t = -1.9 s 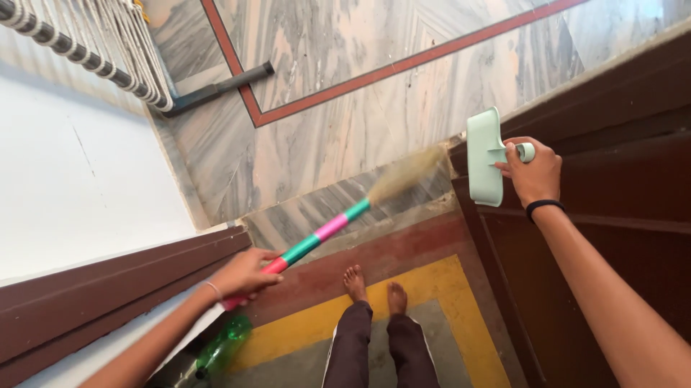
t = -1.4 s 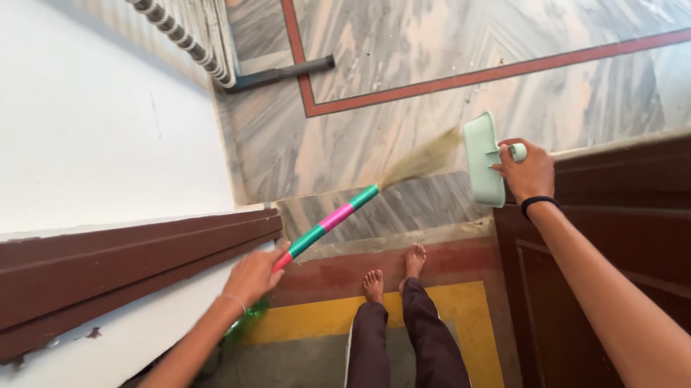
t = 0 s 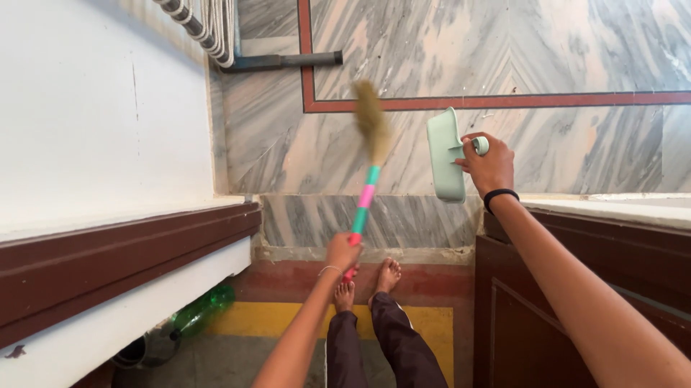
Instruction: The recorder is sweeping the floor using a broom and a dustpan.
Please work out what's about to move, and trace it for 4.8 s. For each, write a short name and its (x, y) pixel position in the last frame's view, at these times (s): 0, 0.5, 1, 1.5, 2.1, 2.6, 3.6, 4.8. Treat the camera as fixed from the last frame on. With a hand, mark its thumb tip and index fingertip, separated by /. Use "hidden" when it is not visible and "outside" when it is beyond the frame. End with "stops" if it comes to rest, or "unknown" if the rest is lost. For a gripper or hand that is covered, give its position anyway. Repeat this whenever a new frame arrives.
grass broom with pink and teal handle: (373, 177) (248, 146) (373, 117) (361, 122) outside outside (365, 71) (404, 66)
mint green dustpan: (449, 154) (467, 126) (473, 100) (483, 96) (587, 121) (582, 95) (533, 123) (507, 162)
left hand: (357, 244)/(357, 244) (272, 216)/(269, 216) (351, 183)/(348, 186) (340, 183)/(336, 190) (429, 49)/(427, 49) outside outside/(382, 4) outside
right hand: (465, 140)/(461, 142) (486, 108)/(482, 112) (494, 81)/(490, 87) (511, 85)/(504, 89) (613, 118)/(602, 124) (608, 98)/(596, 104) (559, 138)/(552, 139) (531, 183)/(526, 181)

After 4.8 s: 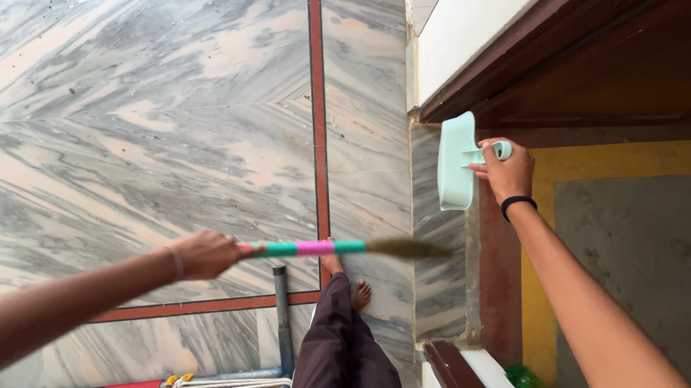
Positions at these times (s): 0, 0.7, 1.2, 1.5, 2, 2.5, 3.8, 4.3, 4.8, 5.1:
grass broom with pink and teal handle: (345, 247) (313, 114) (301, 207) (291, 109) (317, 200) (330, 23) (379, 52) (352, 196) (352, 93) (328, 107)
mint green dustpan: (459, 161) (459, 158) (444, 141) (446, 133) (439, 107) (432, 88) outside (433, 3) (436, 12) (424, 24)
left hand: (239, 254)/(265, 241) (242, 175)/(252, 159) (219, 220)/(239, 212) (233, 164)/(240, 150) (215, 222)/(240, 205) (308, 109)/(305, 90) (438, 96)/(437, 100) (443, 188)/(436, 192) (414, 109)/(415, 112) (404, 170)/(389, 168)
right hand: (487, 145)/(480, 145) (487, 143)/(480, 144) (470, 122)/(465, 124) (473, 113)/(466, 115) (465, 89)/(458, 92) (454, 69)/(448, 73) outside outside outside outside/(428, 5)

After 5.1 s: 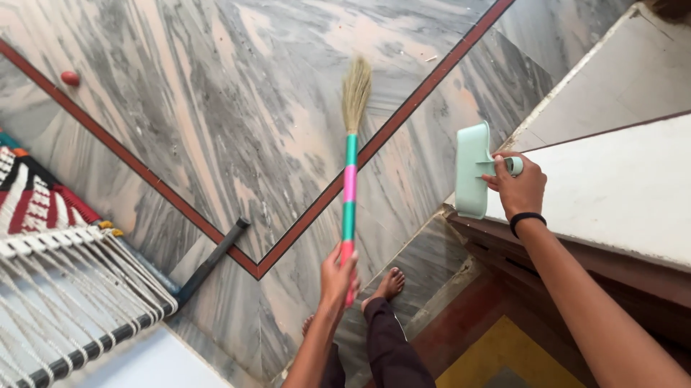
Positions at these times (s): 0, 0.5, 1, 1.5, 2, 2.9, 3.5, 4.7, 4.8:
grass broom with pink and teal handle: (351, 157) (243, 299) (360, 142) (183, 221) (285, 180) (160, 236) (273, 33) (222, 29) outside
mint green dustpan: (474, 169) (441, 150) (453, 170) (430, 145) (406, 122) (308, 62) (294, 32) outside outside
left hand: (358, 256)/(353, 242) (306, 284)/(302, 286) (387, 201)/(385, 202) (248, 262)/(242, 260) (317, 225)/(319, 229) (217, 247)/(212, 249) (291, 103)/(288, 100) (252, 88)/(251, 85) (235, 70)/(234, 68)
right hand: (496, 158)/(491, 158) (461, 137)/(456, 139) (472, 154)/(468, 155) (449, 130)/(445, 131) (423, 107)/(421, 109) (322, 42)/(323, 48) (303, 11)/(305, 16) outside outside

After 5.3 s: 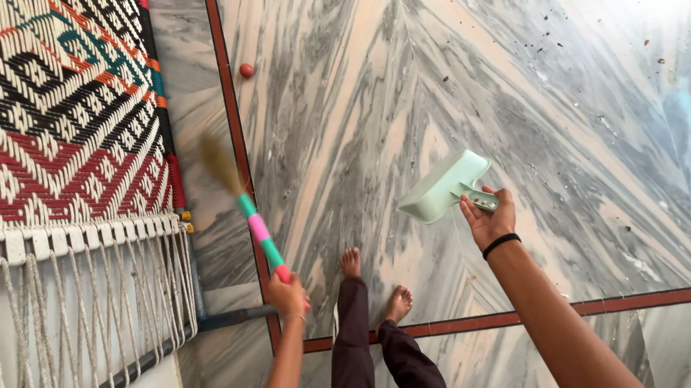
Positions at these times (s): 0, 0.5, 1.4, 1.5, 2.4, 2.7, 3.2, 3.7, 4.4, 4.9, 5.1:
grass broom with pink and teal handle: (247, 207) (395, 184) (244, 171) (283, 154) (185, 116) (259, 105) (380, 12) (215, 88) outside (198, 42) (271, 1)
mint green dustpan: (447, 188) (459, 141) (396, 104) (403, 99) (362, 40) (374, 24) outside outside outside outside outside
small red ball-like tomato: (246, 70) (246, 70) (246, 70) (246, 70) (246, 70) (242, 61) outside outside stops
left hand: (295, 271)/(292, 270) (389, 259)/(384, 253) (273, 228)/(273, 229) (306, 220)/(300, 219) (237, 179)/(236, 177) (280, 172)/(275, 169) (350, 98)/(351, 91) (263, 123)/(257, 129) (335, 53)/(331, 41) (230, 70)/(231, 75) (291, 57)/(291, 61)
right hand: (497, 191)/(483, 188) (491, 155)/(488, 148) (428, 107)/(424, 105) (431, 103)/(429, 100) (387, 42)/(386, 39) (399, 25)/(398, 24) outside outside outside outside outside

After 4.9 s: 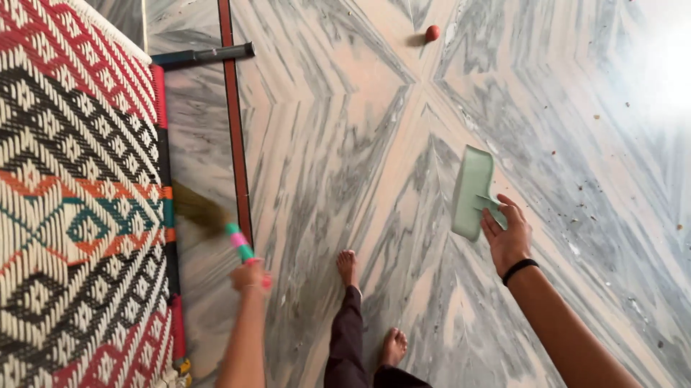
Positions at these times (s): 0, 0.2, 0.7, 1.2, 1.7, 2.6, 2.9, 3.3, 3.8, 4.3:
grass broom with pink and teal handle: (231, 230) (312, 185) (402, 115) (208, 155) (416, 112) (283, 85) (384, 33) outside (324, 16) outside
mint green dustpan: (474, 193) (472, 184) (454, 144) (407, 122) (439, 117) (405, 46) (423, 30) (416, 16) (422, 19) (445, 4)
left hand: (263, 259)/(263, 265) (330, 253)/(329, 254) (358, 207)/(355, 194) (244, 194)/(242, 206) (380, 169)/(378, 166) (311, 142)/(312, 144) (370, 97)/(371, 98) (267, 61)/(264, 66) (321, 69)/(317, 72) (336, 50)/(327, 45)
right hand: (505, 208)/(500, 196) (500, 193)/(497, 184) (486, 151)/(481, 146) (443, 123)/(437, 123) (465, 119)/(463, 118) (432, 38)/(428, 40) (448, 21)/(444, 24) (444, 9)/(438, 13) (449, 13)/(444, 17) (470, 2)/(465, 5)

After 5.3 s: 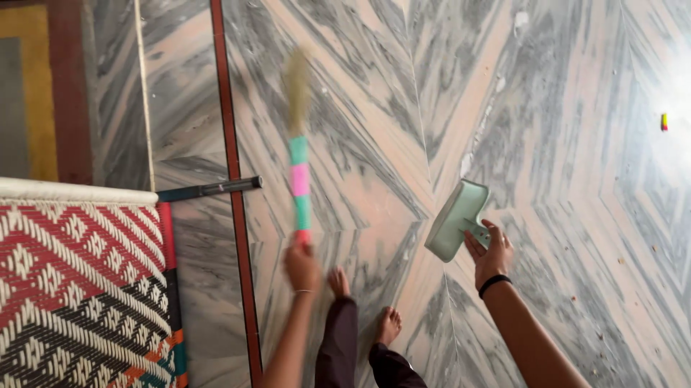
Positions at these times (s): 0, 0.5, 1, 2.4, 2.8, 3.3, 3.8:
grass broom with pink and teal handle: (298, 152) (293, 158) (309, 97) outside outside outside outside
mint green dustpan: (458, 220) (412, 169) (382, 116) (297, 0) outside outside outside
left hand: (308, 240)/(299, 234) (305, 226)/(297, 224) (296, 190)/(288, 175) outside outside outside outside
right hand: (493, 229)/(484, 224) (444, 173)/(437, 170) (411, 116)/(406, 115) outside outside outside outside

